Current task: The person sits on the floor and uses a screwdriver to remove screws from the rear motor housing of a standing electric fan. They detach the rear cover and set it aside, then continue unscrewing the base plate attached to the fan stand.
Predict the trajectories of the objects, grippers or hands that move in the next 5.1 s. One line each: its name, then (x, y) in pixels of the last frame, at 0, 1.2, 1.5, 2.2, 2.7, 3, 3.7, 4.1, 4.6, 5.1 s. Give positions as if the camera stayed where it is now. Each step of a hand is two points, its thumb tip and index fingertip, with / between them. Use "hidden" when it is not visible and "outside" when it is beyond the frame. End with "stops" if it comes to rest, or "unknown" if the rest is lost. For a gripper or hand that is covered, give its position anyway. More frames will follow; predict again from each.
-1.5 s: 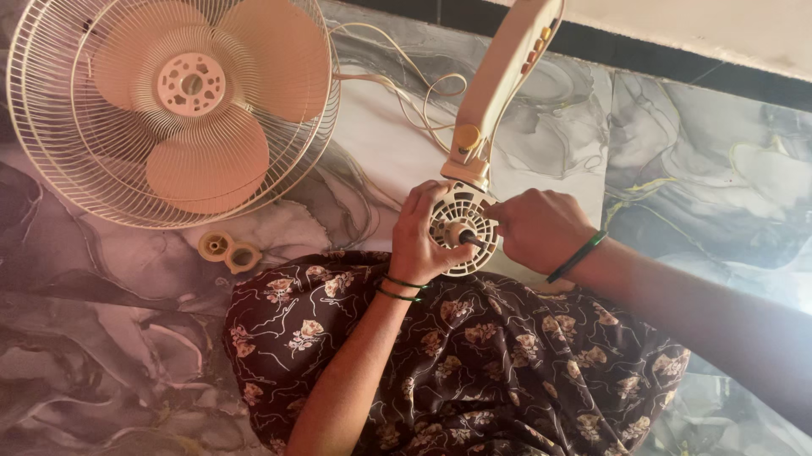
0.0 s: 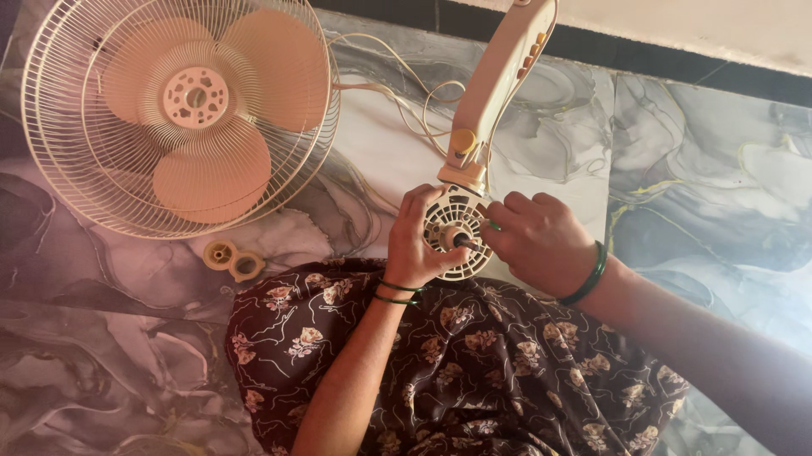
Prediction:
cream fan body with motor housing and stand: (466, 158) (457, 154) (448, 149) (498, 168) (501, 184) (501, 182) (515, 175) (515, 167) stops
green-handled screwdriver: (487, 225) (489, 214) (532, 212) (538, 230) (541, 238) (535, 241) (523, 241) (524, 237) (547, 224) (559, 266)
left hand: (467, 245)/(443, 188) (463, 238)/(433, 185) (455, 228)/(423, 180) (458, 262)/(450, 199) (423, 254)/(436, 194) (424, 248)/(436, 192) (477, 232)/(471, 179) (500, 255)/(469, 180) (490, 272)/(461, 187) (494, 270)/(458, 187)
right hand: (514, 245)/(497, 236) (516, 226)/(488, 216) (524, 220)/(520, 196) (524, 239)/(525, 231) (524, 243)/(529, 238) (521, 247)/(522, 240) (510, 243)/(510, 239) (513, 239)/(511, 236) (541, 227)/(527, 213) (558, 277)/(537, 256)

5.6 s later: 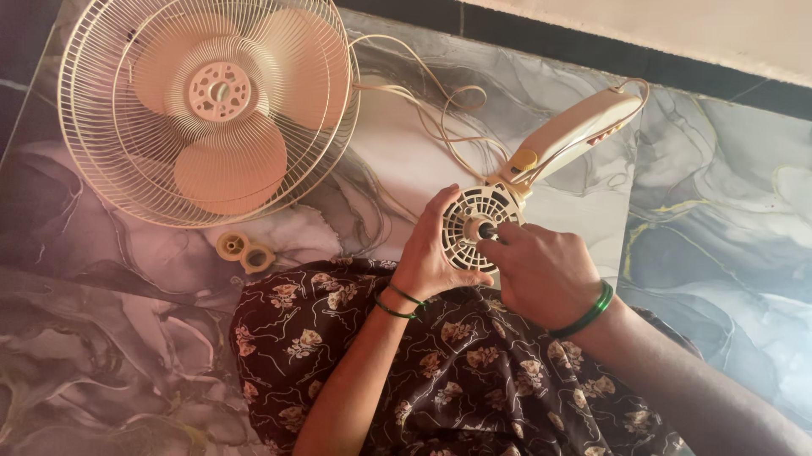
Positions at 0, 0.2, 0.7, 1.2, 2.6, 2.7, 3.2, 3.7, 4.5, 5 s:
right hand: (511, 264)/(484, 246) (517, 266)/(482, 243) (513, 263)/(487, 246) (493, 258)/(484, 241) (500, 265)/(502, 268) (498, 268)/(497, 261) (494, 257)/(475, 221) (495, 276)/(474, 229) (512, 256)/(493, 245) (536, 265)/(522, 258)

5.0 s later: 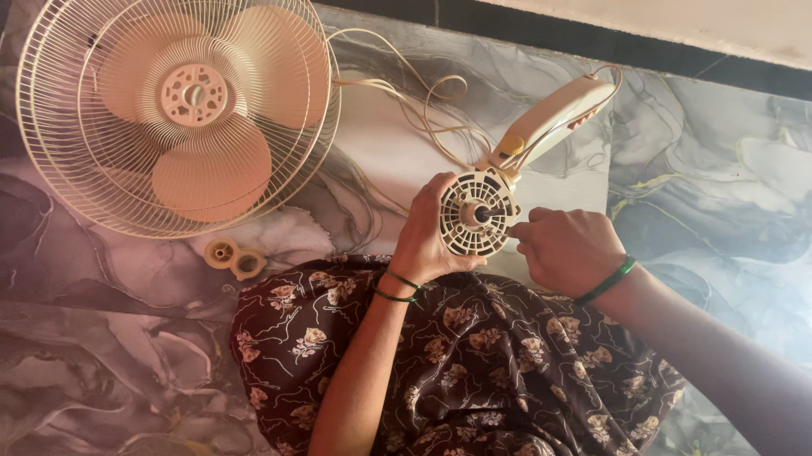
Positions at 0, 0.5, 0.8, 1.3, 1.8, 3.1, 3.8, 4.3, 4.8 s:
right hand: (531, 245)/(516, 240) (525, 245)/(523, 242) (520, 245)/(513, 240) (525, 263)/(513, 240) (529, 250)/(534, 248) (524, 259)/(500, 228) (526, 259)/(515, 247) (532, 263)/(507, 239) (528, 249)/(508, 243)

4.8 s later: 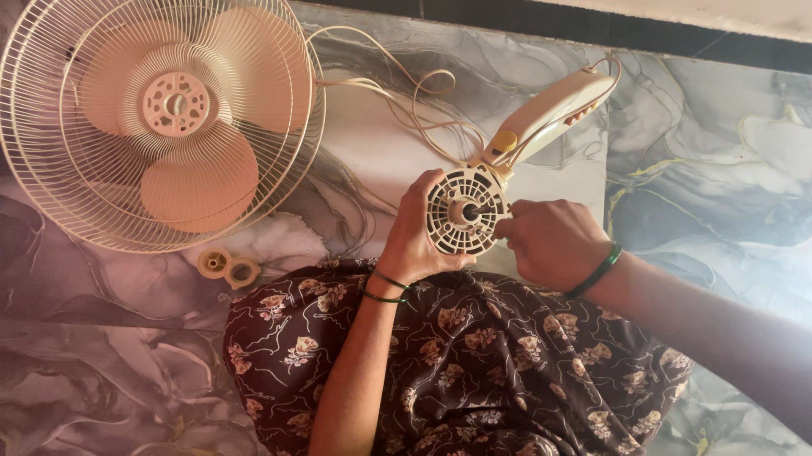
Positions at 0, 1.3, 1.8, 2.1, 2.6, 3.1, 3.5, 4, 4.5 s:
right hand: (520, 242)/(501, 237) (517, 238)/(494, 240) (524, 267)/(527, 260) (502, 248)/(507, 233) (507, 256)/(508, 252) (531, 243)/(499, 227) (531, 246)/(499, 233) (525, 245)/(499, 235) (506, 254)/(505, 253)

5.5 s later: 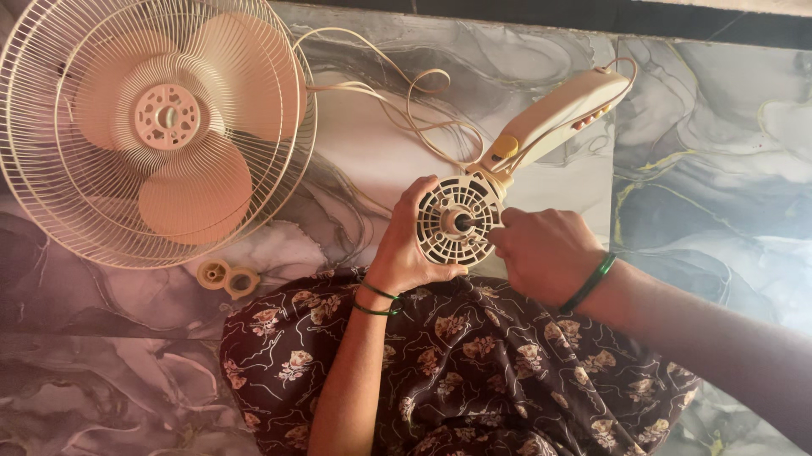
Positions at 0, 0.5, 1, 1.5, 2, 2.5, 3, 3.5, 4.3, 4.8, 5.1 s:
cream fan body with motor housing and stand: (505, 158) (501, 155) (498, 157) (496, 159) (497, 160) (497, 160) (497, 160) (481, 157) (476, 153) stops
right hand: (509, 252)/(504, 248) (513, 261)/(501, 246) (487, 259)/(474, 248) (474, 258)/(462, 245) (474, 256)/(465, 247) (474, 256)/(466, 246) (469, 265)/(462, 239) (463, 245)/(460, 242) (475, 215)/(473, 210) (482, 215)/(476, 211) (471, 221)/(469, 212)

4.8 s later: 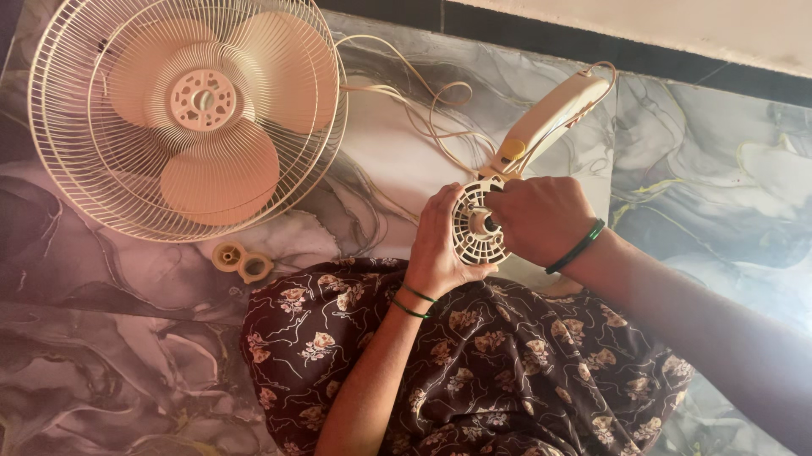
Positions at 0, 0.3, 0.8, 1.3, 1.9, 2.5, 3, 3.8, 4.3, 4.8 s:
green-handled screwdriver: hidden hidden hidden (526, 207) (511, 210) (517, 206) (522, 203) (522, 205) (521, 207) (510, 239)
right hand: (512, 218)/(505, 214) (501, 223)/(497, 215) (495, 205)/(494, 205) (527, 214)/(524, 210) (519, 215)/(521, 215) (519, 219)/(525, 223) (515, 207)/(518, 216) (518, 210)/(517, 213) (519, 213)/(515, 211) (520, 252)/(520, 249)

